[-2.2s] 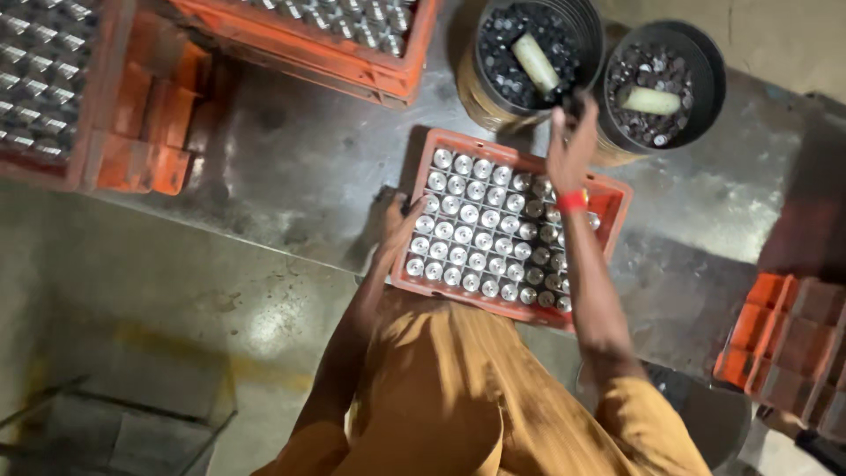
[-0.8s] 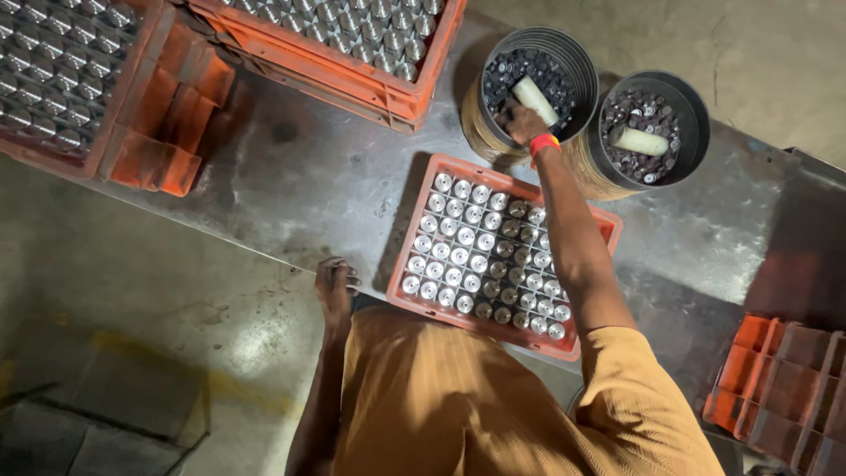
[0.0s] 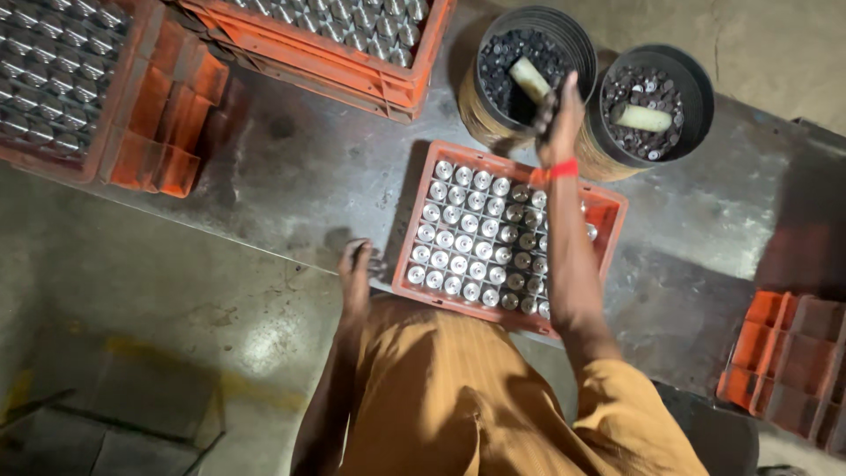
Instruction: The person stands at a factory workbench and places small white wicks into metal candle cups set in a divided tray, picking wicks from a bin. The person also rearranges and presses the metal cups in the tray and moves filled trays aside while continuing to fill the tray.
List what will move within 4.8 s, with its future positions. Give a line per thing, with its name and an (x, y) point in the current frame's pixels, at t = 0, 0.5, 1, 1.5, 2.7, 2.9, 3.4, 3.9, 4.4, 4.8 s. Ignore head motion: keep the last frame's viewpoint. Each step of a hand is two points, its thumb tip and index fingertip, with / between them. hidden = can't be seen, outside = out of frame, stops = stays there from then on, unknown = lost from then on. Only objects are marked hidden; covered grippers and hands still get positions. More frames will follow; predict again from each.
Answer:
handful of small black caps: (546, 116) (438, 265) (405, 265) (396, 281) (425, 265) (408, 272) (403, 271) (400, 263) (393, 262) (411, 258)
left hand: (368, 246)/(370, 242) (436, 248)/(453, 243) (404, 239)/(416, 244) (392, 253)/(405, 263) (434, 261)/(440, 259) (404, 246)/(421, 253) (402, 247)/(415, 248) (398, 239)/(412, 242) (393, 237)/(404, 242) (412, 239)/(420, 239)
right hand: (577, 66)/(559, 86) (418, 260)/(423, 255) (444, 262)/(445, 252) (425, 274)/(427, 270) (430, 274)/(432, 260) (442, 255)/(445, 243) (436, 249)/(444, 231) (449, 239)/(451, 230) (451, 222)/(444, 210) (429, 248)/(430, 240)

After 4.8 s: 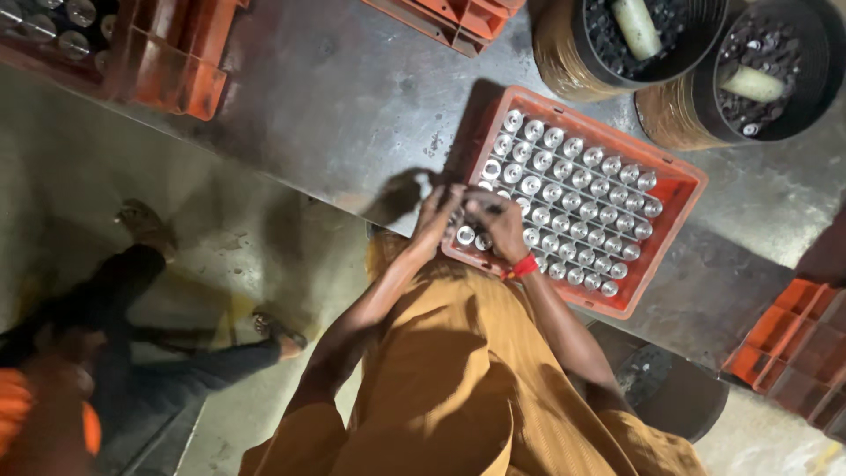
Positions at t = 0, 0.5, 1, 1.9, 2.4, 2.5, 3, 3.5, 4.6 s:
handful of small black caps: (452, 212) (432, 213) (443, 203) (453, 231) (448, 235) (459, 233) (447, 223) (470, 218) (452, 209)
left hand: (456, 192)/(462, 192) (431, 188)/(442, 190) (457, 181)/(464, 187) (461, 207)/(471, 205) (453, 209)/(463, 216) (465, 218)/(477, 218) (450, 204)/(456, 204) (484, 218)/(483, 209) (454, 185)/(465, 186)
right hand: (471, 202)/(471, 192) (499, 147)/(499, 136) (500, 158)/(507, 150) (490, 232)/(490, 223) (481, 247)/(477, 240) (488, 240)/(494, 223) (490, 234)/(489, 218) (477, 230)/(479, 213) (503, 188)/(507, 174)

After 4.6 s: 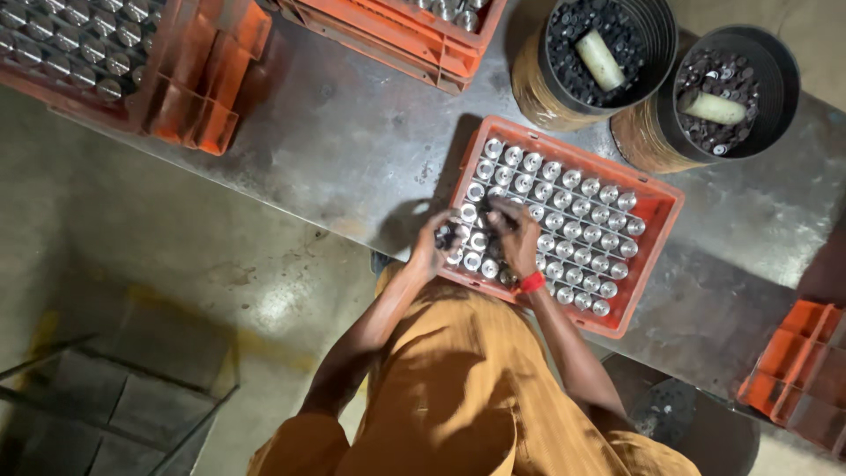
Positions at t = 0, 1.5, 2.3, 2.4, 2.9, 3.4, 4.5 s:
handful of small black caps: (446, 235) (444, 233) (447, 224) (442, 227) (464, 230) (490, 265) hidden
left hand: (447, 212)/(458, 214) (444, 208)/(461, 211) (449, 202)/(453, 197) (440, 205)/(445, 204) (477, 229)/(480, 219) (451, 221)/(452, 219) (434, 207)/(417, 198)
right hand: (491, 212)/(495, 200) (504, 189)/(500, 178) (514, 167)/(516, 156) (512, 162)/(509, 150) (476, 233)/(475, 224) (490, 279)/(486, 272) (542, 66)/(549, 62)

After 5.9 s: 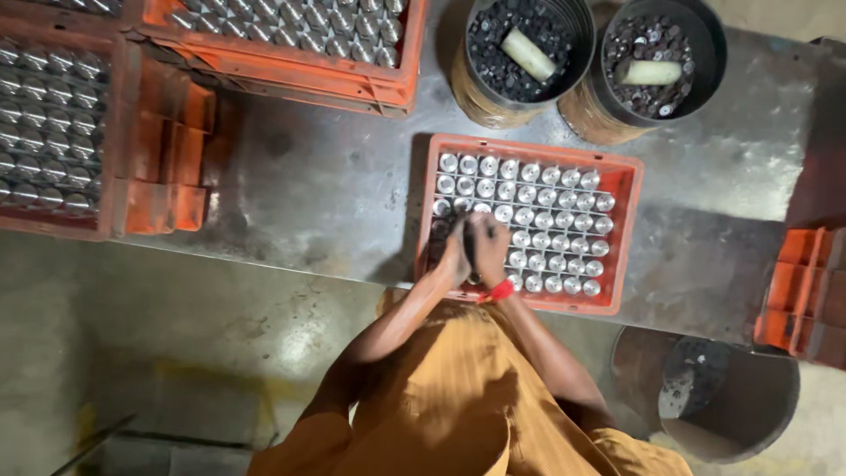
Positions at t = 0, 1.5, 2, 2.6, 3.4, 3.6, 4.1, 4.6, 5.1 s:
handful of small black caps: (469, 239) (463, 257) (448, 268) (455, 262) (459, 253) (457, 253) (458, 242) (453, 249) (452, 249)
left hand: (459, 208)/(482, 208) (470, 248)/(476, 246) (450, 243)/(455, 244) (459, 236)/(462, 236) (458, 231)/(470, 224) (458, 229)/(468, 225) (470, 232)/(472, 221) (453, 227)/(455, 233) (449, 227)/(460, 225)
right hand: (475, 214)/(472, 219) (475, 258)/(473, 248) (483, 263)/(474, 254) (490, 222)/(492, 214) (485, 219)/(483, 211) (496, 193)/(488, 179) (480, 227)/(476, 212) (496, 170)/(500, 158) (482, 160)/(481, 152)

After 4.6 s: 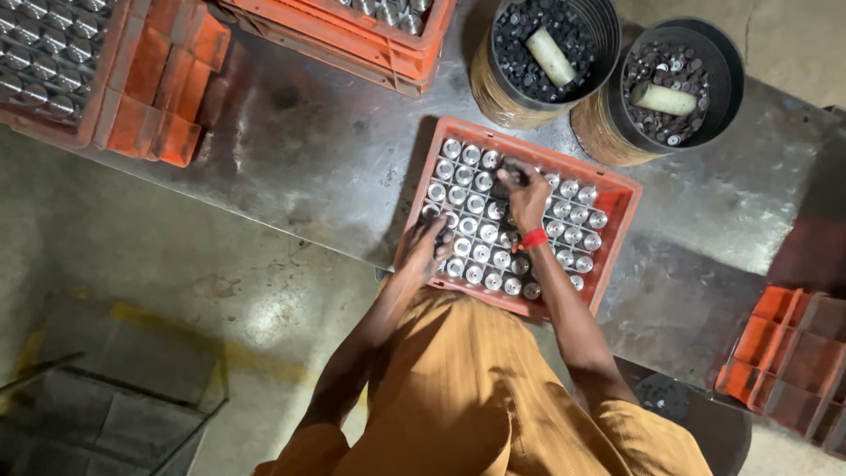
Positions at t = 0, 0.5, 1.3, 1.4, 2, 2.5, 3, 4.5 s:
handful of small black caps: (440, 239) (440, 239) (447, 260) (449, 259) (445, 252) (464, 257) (491, 237) hidden
left hand: (445, 217)/(446, 224) (441, 216)/(452, 218) (451, 233)/(461, 241) (453, 235)/(465, 239) (459, 243)/(461, 236) (476, 248)/(475, 244) (447, 237)/(451, 238) (273, 383)/(264, 407)
right hand: (499, 168)/(505, 157) (487, 155)/(487, 147) (481, 288)/(473, 278) (478, 285)/(473, 278) (488, 259)/(489, 250) (474, 265)/(477, 241) (499, 250)/(490, 234) (524, 30)/(527, 32)

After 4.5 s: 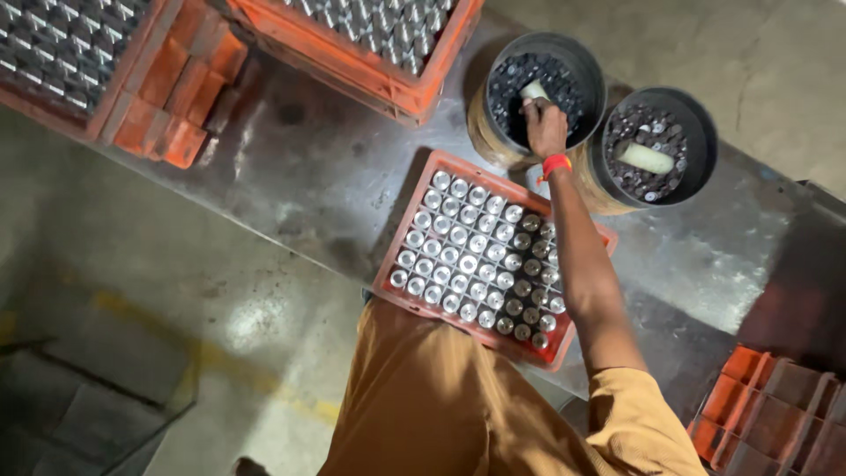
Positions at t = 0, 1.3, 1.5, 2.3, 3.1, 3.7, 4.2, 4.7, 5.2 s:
handful of small black caps: (538, 108) (450, 280) (438, 272) (434, 275) (428, 276) (434, 267) (433, 270) (432, 287) (435, 293)
left hand: (243, 389)/(230, 413) (463, 252)/(467, 259) (443, 250)/(453, 255) (434, 245)/(444, 266) (432, 253)/(449, 253) (436, 243)/(449, 248) (445, 251)/(457, 251) (434, 267)/(442, 274) (443, 279)/(451, 273)
right hand: (521, 81)/(524, 83) (496, 253)/(493, 247) (499, 253)/(503, 252) (480, 253)/(481, 240) (493, 231)/(488, 218) (500, 224)/(504, 216) (498, 219)/(510, 204) (481, 309)/(484, 297) (470, 320)/(473, 313)

